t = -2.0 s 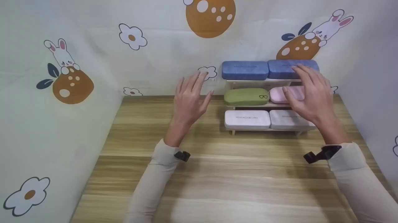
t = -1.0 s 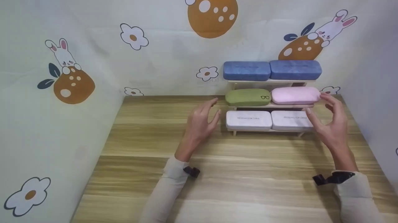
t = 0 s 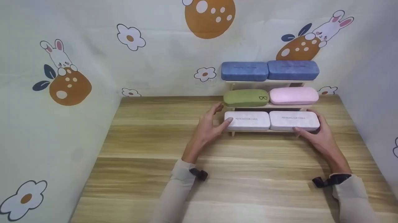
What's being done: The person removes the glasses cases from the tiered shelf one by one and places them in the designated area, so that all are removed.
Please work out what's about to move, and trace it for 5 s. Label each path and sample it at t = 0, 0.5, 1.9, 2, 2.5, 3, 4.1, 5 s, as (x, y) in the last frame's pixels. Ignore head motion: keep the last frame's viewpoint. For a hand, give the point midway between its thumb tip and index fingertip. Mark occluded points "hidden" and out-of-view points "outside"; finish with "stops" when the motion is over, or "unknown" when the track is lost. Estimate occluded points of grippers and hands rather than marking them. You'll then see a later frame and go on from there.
white glasses case: (247, 120) (247, 120) (238, 120) (237, 120) (223, 119) (214, 118) (204, 112) (202, 101)
left hand: (225, 112) (229, 122) (219, 122) (218, 122) (205, 120) (195, 120) (187, 114) (186, 102)

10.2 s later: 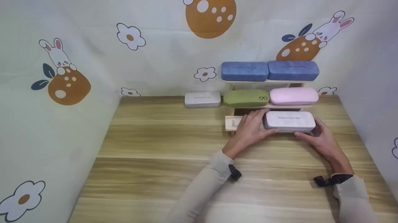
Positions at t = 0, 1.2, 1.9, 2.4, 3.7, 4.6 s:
white glasses case: (289, 120) (275, 122) (263, 124) (259, 119) (219, 91) (192, 94)
left hand: (271, 121) (258, 125) (247, 125) (239, 121) (197, 98) (173, 100)

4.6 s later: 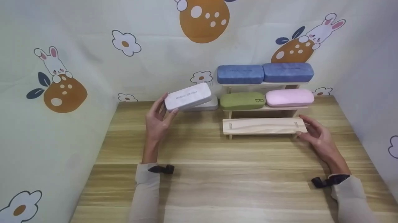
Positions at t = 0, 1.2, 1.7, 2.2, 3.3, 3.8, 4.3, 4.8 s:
white glasses case: (188, 98) (168, 104) (161, 106) (162, 107) (165, 104) stops
left hand: (169, 104) (152, 111) (146, 111) (146, 110) (147, 107) (146, 103) (162, 99) (190, 101)

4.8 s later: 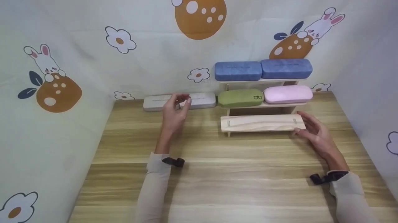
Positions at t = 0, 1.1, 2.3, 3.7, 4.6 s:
green glasses case: (241, 97) (241, 97) (238, 99) (226, 103) (213, 102)
left hand: (187, 99) (221, 102) (223, 103) (210, 107) (196, 106)

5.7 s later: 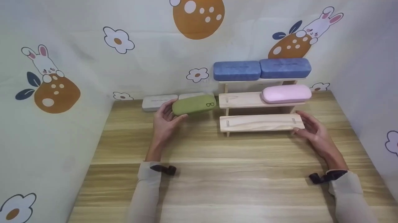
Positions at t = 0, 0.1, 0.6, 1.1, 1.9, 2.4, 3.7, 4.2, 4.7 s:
green glasses case: (194, 105) (195, 105) (197, 114) stops
left hand: (179, 110) (179, 110) (184, 115) (185, 116) (183, 115) (182, 115) (217, 106) (237, 105) (254, 102)

